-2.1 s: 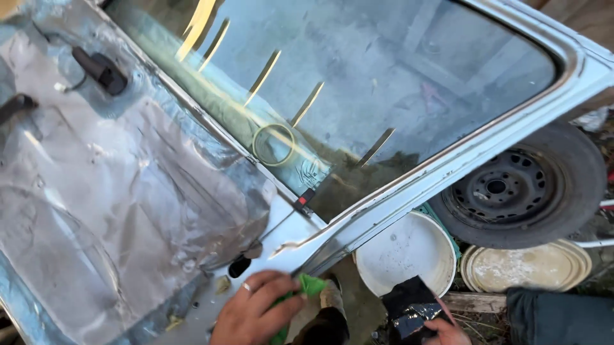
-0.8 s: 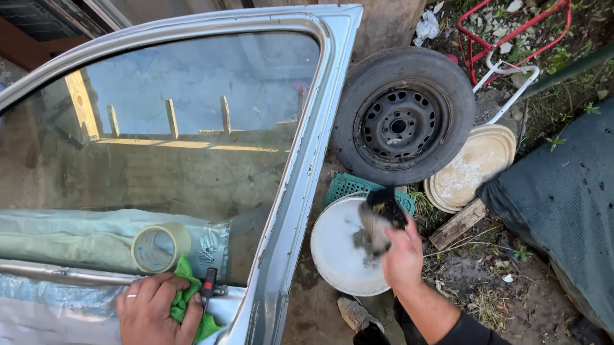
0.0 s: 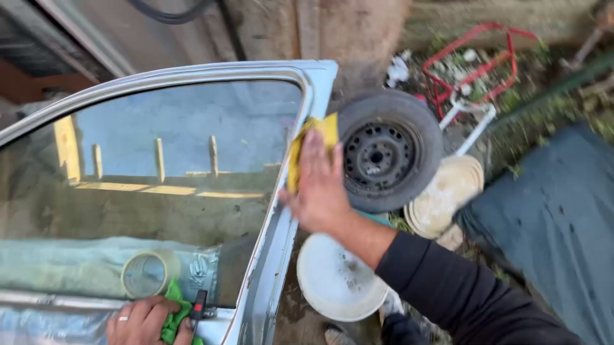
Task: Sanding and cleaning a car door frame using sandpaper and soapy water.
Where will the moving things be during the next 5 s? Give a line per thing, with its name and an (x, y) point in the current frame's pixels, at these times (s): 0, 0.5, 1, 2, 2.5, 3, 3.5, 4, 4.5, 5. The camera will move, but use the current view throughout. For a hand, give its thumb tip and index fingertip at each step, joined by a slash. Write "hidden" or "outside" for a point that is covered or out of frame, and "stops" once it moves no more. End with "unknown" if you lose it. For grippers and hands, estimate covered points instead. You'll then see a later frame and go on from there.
yellow and black sandpaper sheet: (312, 147) (317, 77) (322, 77) (320, 64) (320, 55) (326, 40) (308, 67) (307, 68) (307, 89) (297, 77)
green cloth: (177, 314) (179, 316) (183, 310) hidden hidden (177, 323) (186, 324) (195, 317) stops
right hand: (278, 189)/(307, 136) (284, 112)/(317, 70) (286, 112)/(321, 71) (291, 95)/(329, 61) (303, 103)/(319, 43) (314, 121)/(306, 48) (286, 133)/(297, 67) (303, 71)/(308, 67) (303, 105)/(301, 98) (306, 106)/(290, 103)

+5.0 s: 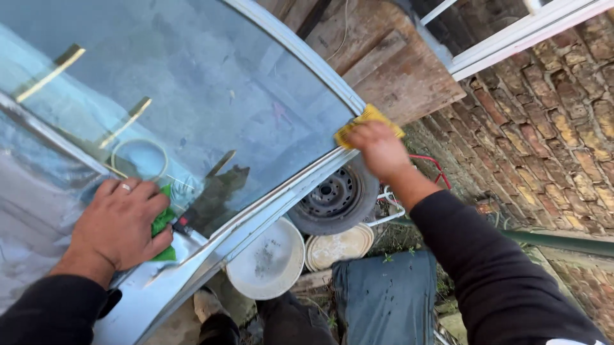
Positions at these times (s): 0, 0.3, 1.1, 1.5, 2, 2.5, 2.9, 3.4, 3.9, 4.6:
yellow and black sandpaper sheet: (367, 127) (360, 137) (361, 134) (367, 116) (340, 86) (325, 69) (324, 71) (325, 62) (351, 74) (342, 63)
green cloth: (162, 223) (163, 222) (168, 217) (172, 214) (173, 216) (173, 214) (170, 215) (166, 219) (162, 219) (161, 220)
left hand: (167, 231)/(161, 204) (169, 229)/(160, 204) (173, 227)/(167, 202) (177, 226)/(170, 198) (180, 226)/(169, 199) (179, 225)/(169, 199) (178, 225)/(171, 196) (173, 227)/(165, 202) (170, 226)/(158, 205) (165, 228)/(158, 206)
right hand: (357, 146)/(348, 135) (351, 156)/(340, 142) (369, 123)/(376, 127) (370, 113)/(375, 108) (341, 86)/(344, 84) (325, 67)/(330, 65) (322, 66)/(328, 69) (299, 91)/(315, 55) (301, 121)/(331, 67) (285, 103)/(320, 53)

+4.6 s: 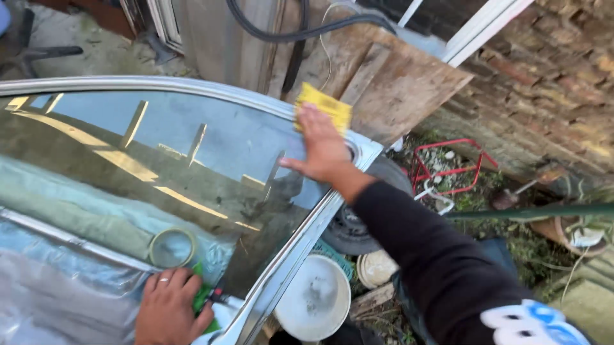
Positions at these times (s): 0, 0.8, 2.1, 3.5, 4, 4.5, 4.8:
yellow and black sandpaper sheet: (322, 109) (338, 122) (336, 121) (383, 156) (387, 159) (375, 141) (366, 138)
right hand: (281, 161)/(300, 107) (296, 169)/(312, 122) (295, 160)/(309, 115) (335, 182)/(364, 147) (342, 192)/(372, 152) (331, 175)/(355, 134) (327, 177)/(347, 130)

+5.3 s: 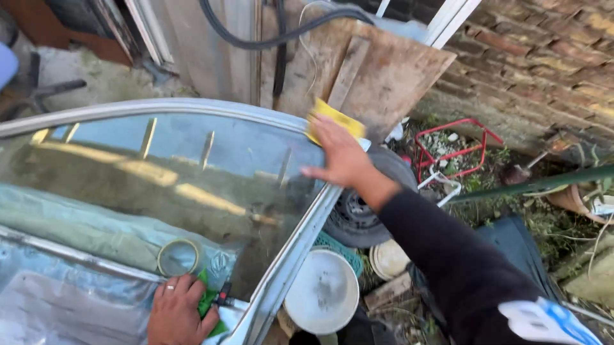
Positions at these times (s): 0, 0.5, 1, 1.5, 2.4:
yellow and black sandpaper sheet: (335, 125) (351, 130) (363, 133) (366, 178) (319, 282)
left hand: (215, 308)/(203, 292) (219, 305)/(206, 286) (220, 306)/(206, 289) (212, 312)/(200, 293) (207, 318)/(198, 300)
right hand: (303, 171)/(314, 122) (323, 182)/(333, 129) (331, 167)/(342, 128) (364, 201)/(353, 182) (324, 290)/(321, 289)

